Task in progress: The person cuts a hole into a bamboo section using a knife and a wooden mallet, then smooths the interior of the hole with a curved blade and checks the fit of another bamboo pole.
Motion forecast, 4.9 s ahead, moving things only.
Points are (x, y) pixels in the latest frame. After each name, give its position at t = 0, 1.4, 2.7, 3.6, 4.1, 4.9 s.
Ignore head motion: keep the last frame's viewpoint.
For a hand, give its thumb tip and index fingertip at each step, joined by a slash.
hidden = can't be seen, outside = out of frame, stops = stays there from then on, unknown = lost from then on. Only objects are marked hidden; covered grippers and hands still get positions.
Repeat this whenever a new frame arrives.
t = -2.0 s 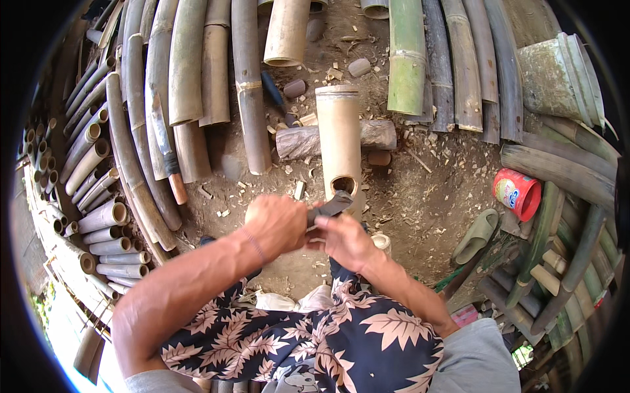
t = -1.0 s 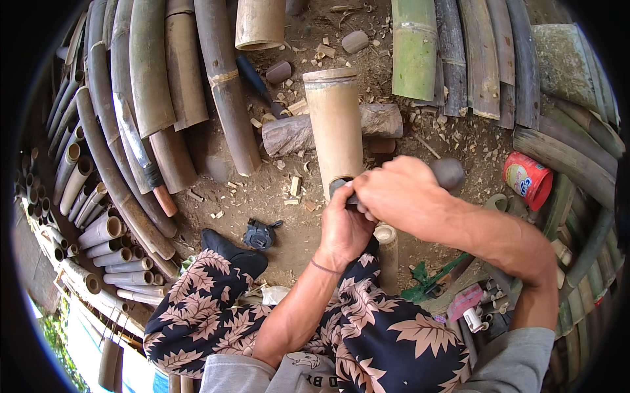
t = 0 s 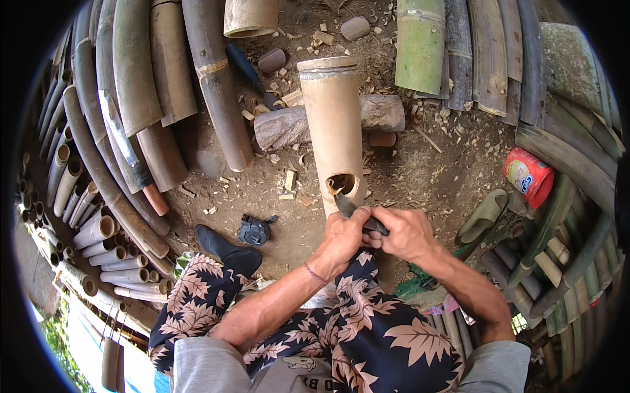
curved carving knife with dark wooden handle: (366, 218) (395, 214) (339, 226) (375, 206) (375, 167) (379, 201)
left hand: (367, 208)/(376, 218) (377, 192)/(402, 192) (341, 209)/(346, 219) (375, 193)/(371, 216) (339, 172)/(363, 166) (380, 192)/(381, 213)
right hand: (371, 229)/(375, 216) (402, 225)/(401, 207) (338, 249)/(343, 222) (377, 220)/(379, 201) (369, 191)/(360, 178) (384, 215)/(387, 205)

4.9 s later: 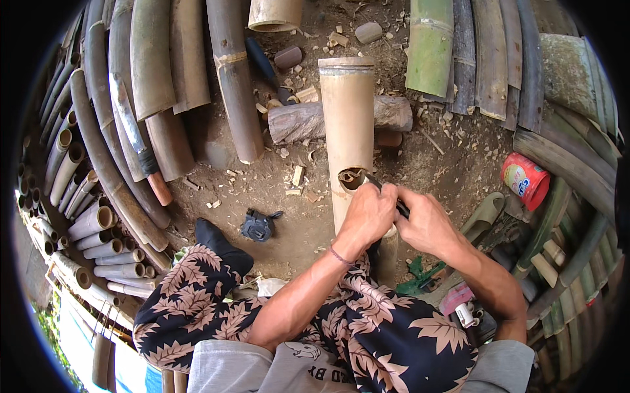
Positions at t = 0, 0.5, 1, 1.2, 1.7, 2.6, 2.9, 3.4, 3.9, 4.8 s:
curved carving knife with dark wooden handle: (388, 197) (391, 164) (327, 228) (309, 209) (311, 216) (322, 229) (363, 221) (333, 234) (305, 207) (317, 226)
left hand: (388, 189)/(388, 209) (350, 186)/(375, 188) (324, 260)/(310, 243) (289, 233)/(283, 214) (295, 242)/(287, 225) (301, 244)/(302, 231) (364, 258)/(350, 231) (308, 253)/(308, 238) (273, 204)/(275, 197) (286, 239)/(289, 225)
right hand: (393, 210)/(396, 200) (372, 193)/(372, 182) (323, 212)/(318, 230) (317, 191)/(298, 205) (314, 193)/(300, 213) (333, 218)/(324, 221) (359, 207)/(353, 215) (344, 215)/(332, 222) (329, 206)/(313, 199) (334, 213)/(320, 214)

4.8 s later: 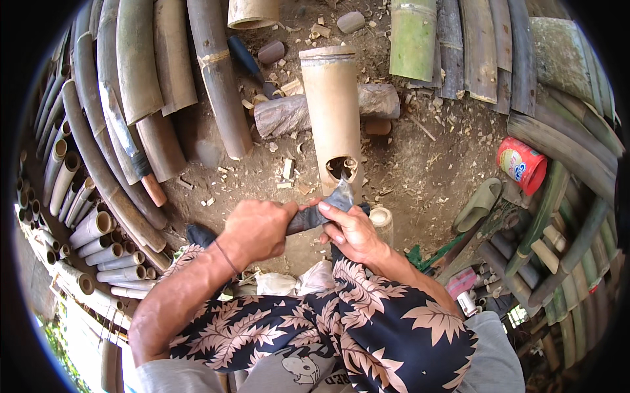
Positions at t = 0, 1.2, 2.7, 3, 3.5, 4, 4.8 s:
curved carving knife with dark wooden handle: (308, 217) (345, 213) (313, 205) (376, 209) (377, 178) (377, 180) (353, 208)
left hand: (278, 232)/(280, 218) (342, 247)/(335, 230) (304, 225)/(284, 220) (380, 230)/(351, 205) (359, 166)/(373, 159) (366, 164)/(381, 182) (352, 201)/(354, 218)
right hand: (324, 203)/(310, 205) (334, 211)/(335, 219) (320, 203)/(307, 200) (374, 215)/(369, 200) (383, 188)/(376, 167) (386, 189)/(387, 184) (349, 224)/(357, 213)

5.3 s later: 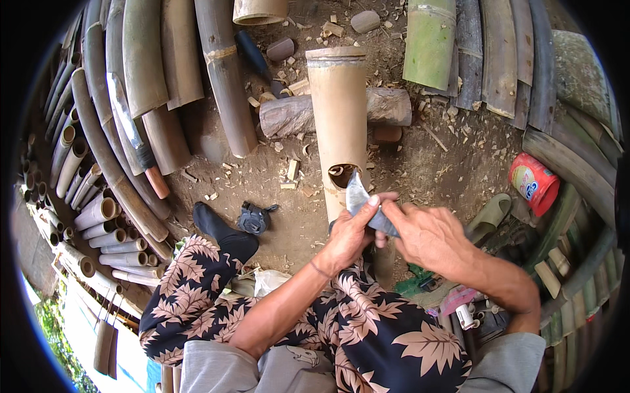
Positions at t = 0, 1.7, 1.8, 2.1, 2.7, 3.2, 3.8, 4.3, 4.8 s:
curved carving knife with dark wooden handle: (380, 219) (348, 212) (360, 214) (388, 219) (380, 219) (339, 210) (388, 166) (382, 186) (389, 161)
left hand: (371, 197)/(393, 198) (348, 193)/(343, 215) (361, 196)/(364, 220) (372, 199)/(393, 198) (370, 198)/(389, 202) (340, 196)/(333, 211) (346, 166)/(364, 171) (363, 174)/(382, 187) (355, 183)/(377, 195)
right hand: (400, 236)/(396, 212) (345, 231)/(344, 218) (369, 237)/(364, 218) (402, 229)/(396, 211) (393, 229)/(387, 213) (331, 232)/(339, 212) (379, 189)/(382, 181) (387, 199)/(384, 180) (369, 178)/(379, 171)

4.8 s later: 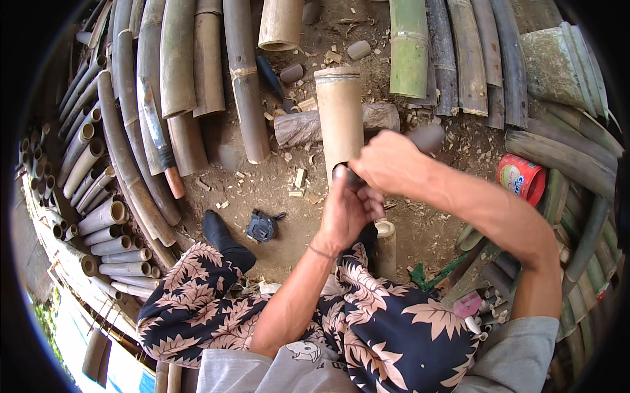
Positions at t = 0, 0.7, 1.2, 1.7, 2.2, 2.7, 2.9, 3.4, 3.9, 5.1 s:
curved carving knife with dark wooden handle: (382, 160) (307, 201) (342, 145) (317, 222) (354, 216) (327, 226) (366, 219) (319, 221) (319, 220) (359, 218)
left hand: (354, 180)/(374, 190) (290, 221)/(283, 208) (341, 164)/(331, 162) (298, 237)/(300, 224) (337, 248)/(333, 233) (303, 244)/(303, 231) (330, 231)/(331, 217) (297, 237)/(300, 229) (294, 230)/(296, 220) (354, 252)/(349, 232)
right hand: (367, 176)/(375, 171) (315, 182)/(301, 198) (366, 171)/(348, 166) (326, 211)/(320, 213) (350, 201)/(342, 211) (336, 211)/(328, 216) (368, 205)/(360, 203) (329, 209)/(323, 213) (332, 208)/(323, 206) (353, 207)/(352, 215)

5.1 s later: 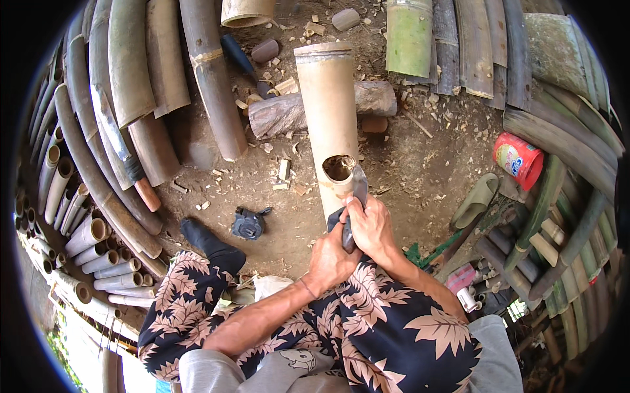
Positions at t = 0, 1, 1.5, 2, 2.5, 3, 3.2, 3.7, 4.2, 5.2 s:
curved carving knife with dark wooden handle: (353, 209) (296, 157) (394, 203) (367, 204) (357, 200) (371, 138) (368, 128) (404, 200) (417, 173) (394, 224)
left hand: (350, 246)/(343, 224) (309, 171)/(294, 174) (386, 207)/(394, 211) (363, 192)/(372, 207) (355, 187)/(358, 207) (330, 158)/(356, 172) (339, 174)/(373, 172) (386, 252)/(374, 224) (335, 186)/(310, 160) (353, 191)/(329, 153)
right hand: (347, 200)/(345, 206) (358, 159)/(329, 161) (399, 212)/(393, 192) (375, 212)/(372, 209) (362, 212)/(361, 202) (366, 165)/(368, 160) (357, 157)/(360, 151) (416, 219)/(422, 197) (408, 164)/(412, 160) (374, 231)/(385, 222)

